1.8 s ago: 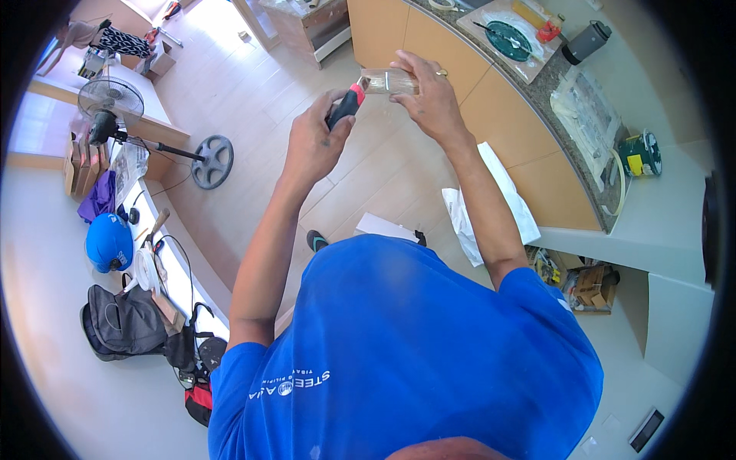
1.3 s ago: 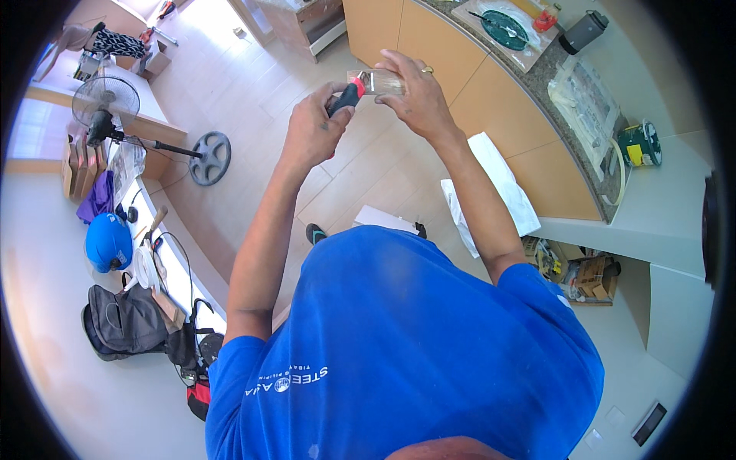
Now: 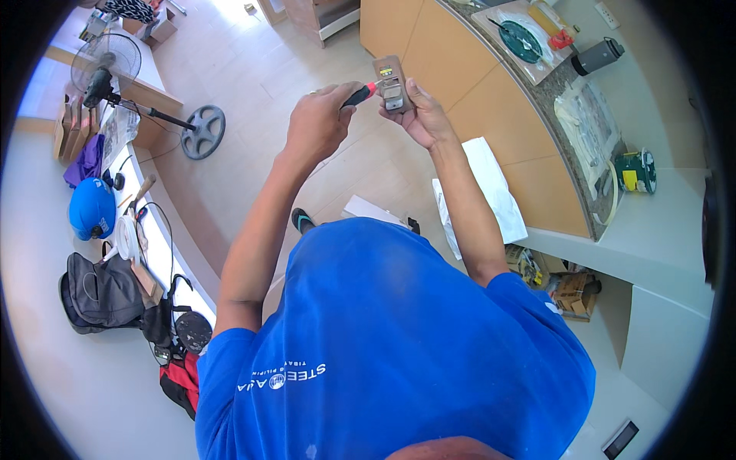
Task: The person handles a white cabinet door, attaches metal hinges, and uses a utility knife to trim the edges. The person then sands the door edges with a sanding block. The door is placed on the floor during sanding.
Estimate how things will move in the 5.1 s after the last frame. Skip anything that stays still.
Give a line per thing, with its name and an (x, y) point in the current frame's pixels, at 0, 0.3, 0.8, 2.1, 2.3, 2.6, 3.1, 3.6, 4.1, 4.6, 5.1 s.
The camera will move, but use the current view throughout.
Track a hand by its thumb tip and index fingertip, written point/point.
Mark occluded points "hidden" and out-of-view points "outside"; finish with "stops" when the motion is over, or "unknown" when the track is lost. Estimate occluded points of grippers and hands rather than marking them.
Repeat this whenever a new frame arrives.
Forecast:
red and black utility knife: (353, 100) (361, 92) (335, 101) (342, 71) (337, 93) (337, 116) (394, 71) (389, 77) (372, 87) (293, 127) (256, 181)
small wooden hand plane: (391, 84) (388, 87) (472, 49) (419, 60) (441, 64) (472, 51) (426, 63) (409, 68) (396, 76) (415, 78) (414, 63)
left hand: (352, 113)/(357, 90) (349, 104)/(358, 86) (324, 124)/(326, 101) (331, 89)/(341, 65) (326, 111)/(332, 90) (324, 129)/(330, 110) (380, 84)/(379, 66) (375, 88)/(377, 71) (363, 94)/(363, 82) (290, 123)/(292, 111) (265, 180)/(267, 168)
right hand: (415, 77)/(389, 77) (407, 81)/(387, 78) (490, 68)/(467, 39) (441, 69)/(419, 51) (441, 71)/(449, 51) (468, 65)/(491, 41) (425, 75)/(447, 37) (411, 83)/(426, 41) (398, 90)/(407, 48) (430, 79)/(416, 70) (423, 67)/(411, 64)

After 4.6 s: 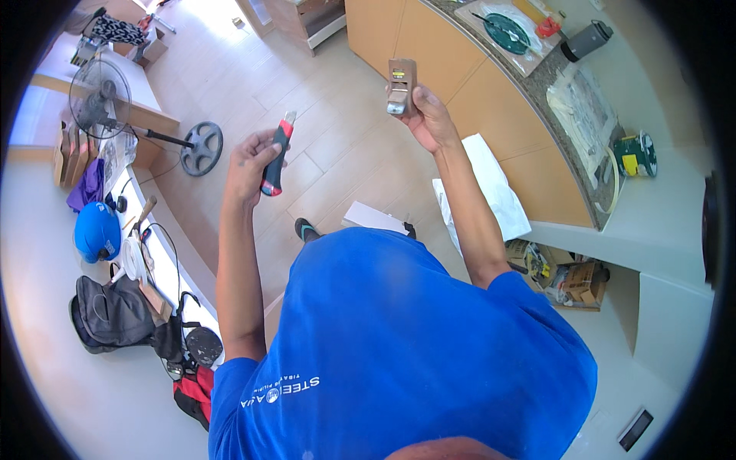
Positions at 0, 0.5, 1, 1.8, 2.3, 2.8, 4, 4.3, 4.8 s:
red and black utility knife: (277, 153) (257, 206) (264, 231) (293, 112) (272, 153) (167, 294) (164, 285) stops
small wooden hand plane: (401, 87) (400, 71) (393, 69) (335, 83) (375, 77) (404, 169) (350, 251) (352, 252) (344, 240)
left hand: (280, 144)/(281, 131) (261, 200)/(263, 188) (268, 223)/(268, 213) (299, 128)/(294, 102) (276, 164)/(274, 139) (176, 301)/(163, 291) (344, 259)/(343, 230) (343, 264)/(343, 242) (341, 238)/(344, 250)
right hand: (416, 87)/(402, 79) (408, 74)/(397, 72) (417, 68)/(393, 61) (337, 99)/(341, 54) (375, 92)/(383, 73) (401, 173)/(412, 155) (346, 241)/(351, 248) (345, 236)/(345, 251) (361, 222)/(350, 234)

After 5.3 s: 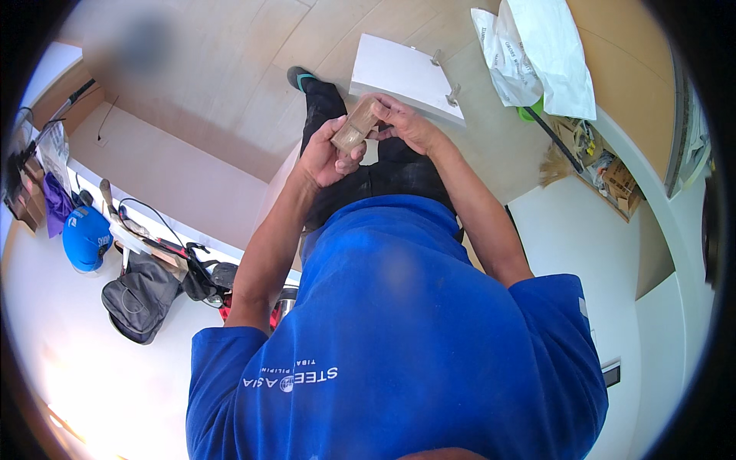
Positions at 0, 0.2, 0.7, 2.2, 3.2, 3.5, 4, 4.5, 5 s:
small wooden hand plane: (358, 124) (360, 126) (387, 117) (388, 109) (341, 83) (350, 82) (351, 73) (353, 50) (349, 84)
left hand: (341, 115)/(373, 133) (341, 117)/(375, 136) (383, 144)/(384, 134) (400, 116)/(373, 100) (342, 72)/(338, 70) (352, 72)/(347, 73) (354, 63)/(351, 63) (357, 39)/(359, 48) (350, 74)/(345, 75)
right hand: (374, 103)/(359, 102) (374, 115)/(359, 94) (412, 111)/(384, 117) (404, 113)/(390, 124) (385, 102)/(381, 74) (385, 105)/(377, 78) stops

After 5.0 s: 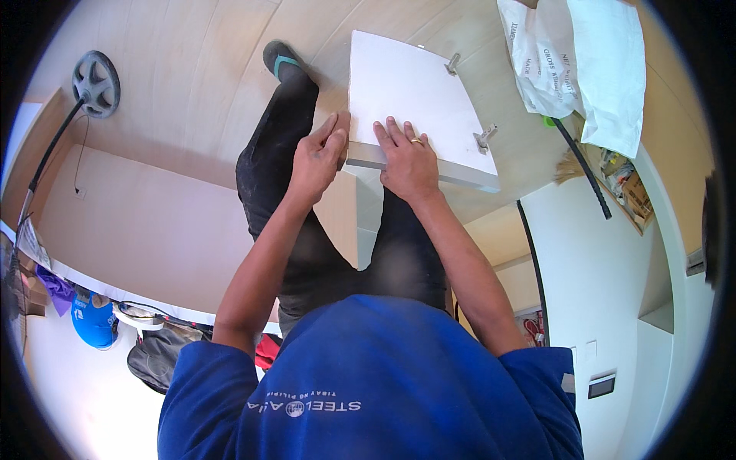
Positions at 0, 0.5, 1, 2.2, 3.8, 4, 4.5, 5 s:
small wooden hand plane: (342, 138) (345, 96) (346, 74) (351, 109) (345, 78) (348, 138) (349, 77) (346, 57)
left hand: (341, 129)/(335, 119) (346, 88)/(347, 86) (347, 63)/(349, 75) (349, 91)/(347, 95) (345, 64)/(350, 75) (343, 124)/(342, 116) (351, 66)/(353, 74) (348, 46)/(353, 54)

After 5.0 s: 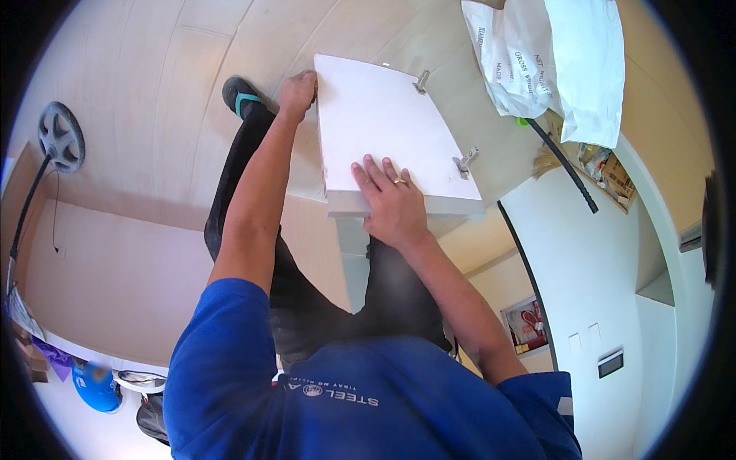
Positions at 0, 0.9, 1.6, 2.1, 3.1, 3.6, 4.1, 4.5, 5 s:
small wooden hand plane: (313, 87) (317, 121) (316, 99) (317, 123) (321, 157) (318, 117) (308, 91) (318, 117) (265, 104)
left hand: (314, 75)/(319, 84) (310, 103)/(317, 103) (314, 83)/(318, 92) (312, 108)/(317, 110) (318, 144)/(323, 155) (316, 108)/(322, 116) (311, 77)/(317, 90) (314, 100)/(317, 105) (260, 90)/(267, 102)
right hand: (372, 209)/(358, 164) (374, 213)/(358, 165) (371, 213)/(357, 166) (373, 209)/(360, 168) (373, 205)/(359, 163) (377, 206)/(359, 164) (374, 209)/(359, 166) (373, 211)/(359, 167) (393, 192)/(372, 150)

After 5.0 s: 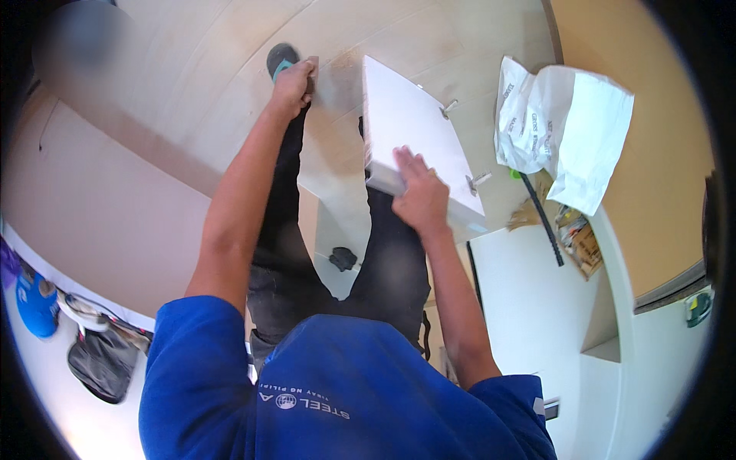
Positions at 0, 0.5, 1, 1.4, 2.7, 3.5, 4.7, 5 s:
small wooden hand plane: (311, 78) (312, 134) (306, 141) (314, 143) (330, 147) (357, 141) (355, 122) (355, 90)
white cabinet door with hinges: (414, 138) (424, 74) (464, 78) (454, 82) (422, 135) (408, 140) stops
left hand: (311, 64)/(313, 76) (306, 119)/(319, 120) (299, 128)/(312, 134) (311, 128)/(322, 136) (331, 132)/(341, 130) (357, 126)/(348, 117) (360, 109)/(350, 113) (359, 80)/(359, 91)
right hand: (405, 190)/(399, 148) (464, 111)/(461, 83) (491, 64)/(496, 50) (485, 71)/(489, 60) (420, 162)/(413, 126) (387, 207)/(385, 161) (376, 210)/(382, 165) (380, 209)/(383, 165)

